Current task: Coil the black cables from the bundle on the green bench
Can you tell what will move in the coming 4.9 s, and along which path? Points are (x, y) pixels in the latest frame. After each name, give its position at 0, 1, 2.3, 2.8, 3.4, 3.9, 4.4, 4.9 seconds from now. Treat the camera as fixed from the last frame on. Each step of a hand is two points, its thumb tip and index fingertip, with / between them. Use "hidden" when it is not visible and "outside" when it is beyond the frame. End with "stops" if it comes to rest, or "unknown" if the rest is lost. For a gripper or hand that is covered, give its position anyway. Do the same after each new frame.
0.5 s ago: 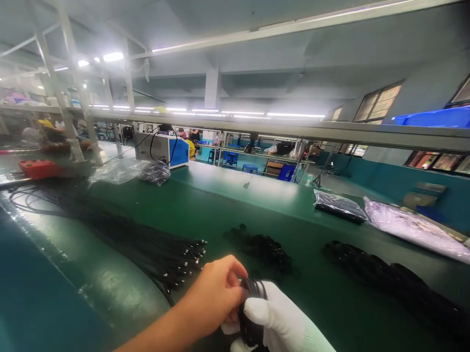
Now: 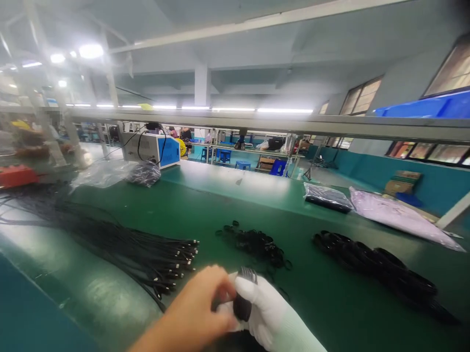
black cable: (245, 295) (244, 308) (269, 281) (274, 295) (248, 299) (261, 301) (272, 296) (250, 297)
left hand: (229, 306)/(232, 295) (226, 297)/(234, 295) (247, 280)/(241, 284) (241, 307)/(238, 306) (240, 335)/(255, 280) (232, 301)/(247, 315) (252, 272)/(255, 260) (247, 276)/(259, 270)
right hand: (236, 278)/(229, 288) (236, 329)/(234, 320) (252, 278)/(255, 266) (269, 320)/(257, 297) (234, 311)/(232, 274) (247, 323)/(245, 295) (273, 327)/(249, 280) (255, 269)/(233, 284)

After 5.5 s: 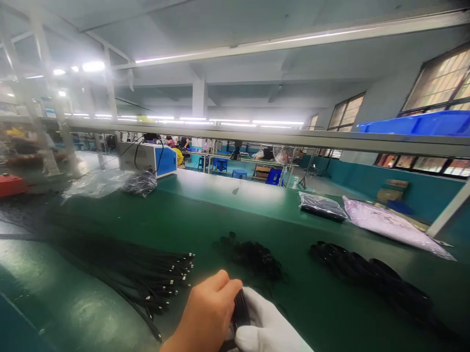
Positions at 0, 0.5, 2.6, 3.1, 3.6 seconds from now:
black cable: hidden hidden (141, 259) (168, 261) (246, 315)
left hand: (224, 300)/(242, 296) (232, 306)/(244, 282) (151, 249)/(148, 248) (183, 254)/(192, 255) (236, 291)/(245, 306)
right hand: (241, 336)/(225, 298) (256, 306)/(224, 310) unknown

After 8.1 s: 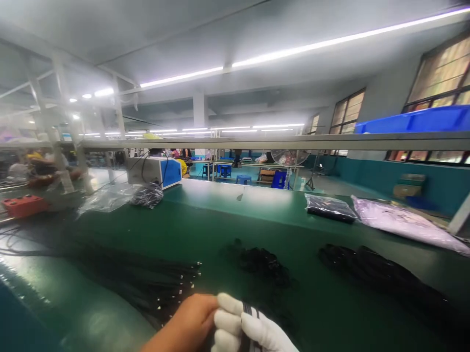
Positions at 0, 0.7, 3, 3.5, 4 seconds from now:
black cable: (249, 328) (251, 334) (250, 338) (242, 333) (240, 331)
left hand: (222, 310)/(226, 327) (245, 323)/(233, 325) (238, 328)/(256, 328) (231, 322)/(248, 326) (227, 311)/(237, 304)
right hand: (255, 321)/(237, 311) (240, 315)/(234, 312) unknown

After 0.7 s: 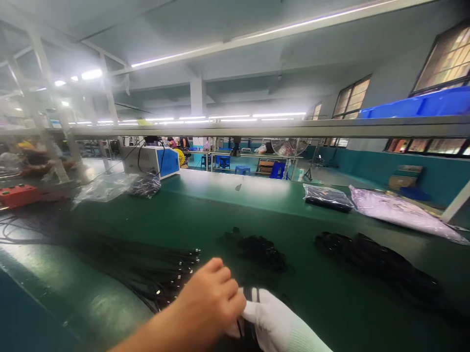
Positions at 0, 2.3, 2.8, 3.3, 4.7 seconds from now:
black cable: (248, 318) (247, 322) (239, 318) (238, 316) (232, 313)
left hand: (243, 307)/(231, 309) (236, 312)/(254, 312) (229, 307)/(246, 311) (225, 296)/(235, 289) (221, 303)/(224, 305)

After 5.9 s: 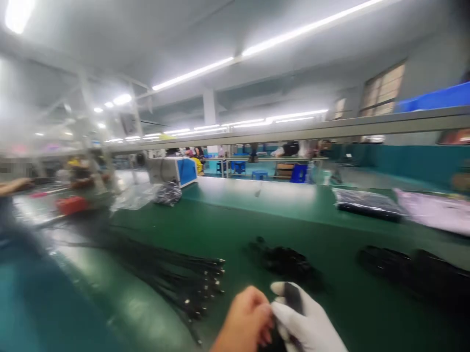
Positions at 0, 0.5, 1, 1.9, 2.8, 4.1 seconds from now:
black cable: (292, 304) (300, 317) (281, 325) (304, 322) (278, 303) (273, 305)
left hand: (276, 307)/(267, 312) outside/(270, 350) outside/(286, 309) (273, 287)/(277, 282) (274, 296)/(271, 301) (264, 309)/(271, 284)

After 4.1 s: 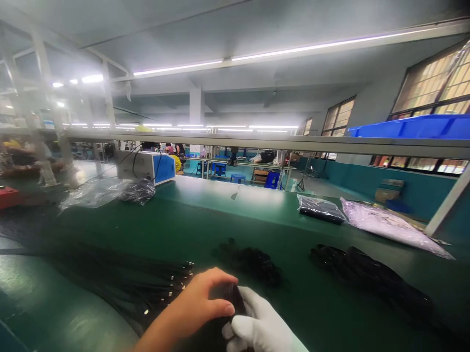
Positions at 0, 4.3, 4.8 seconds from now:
left hand: (226, 308)/(235, 283) (176, 303)/(182, 298) (101, 273)/(116, 269)

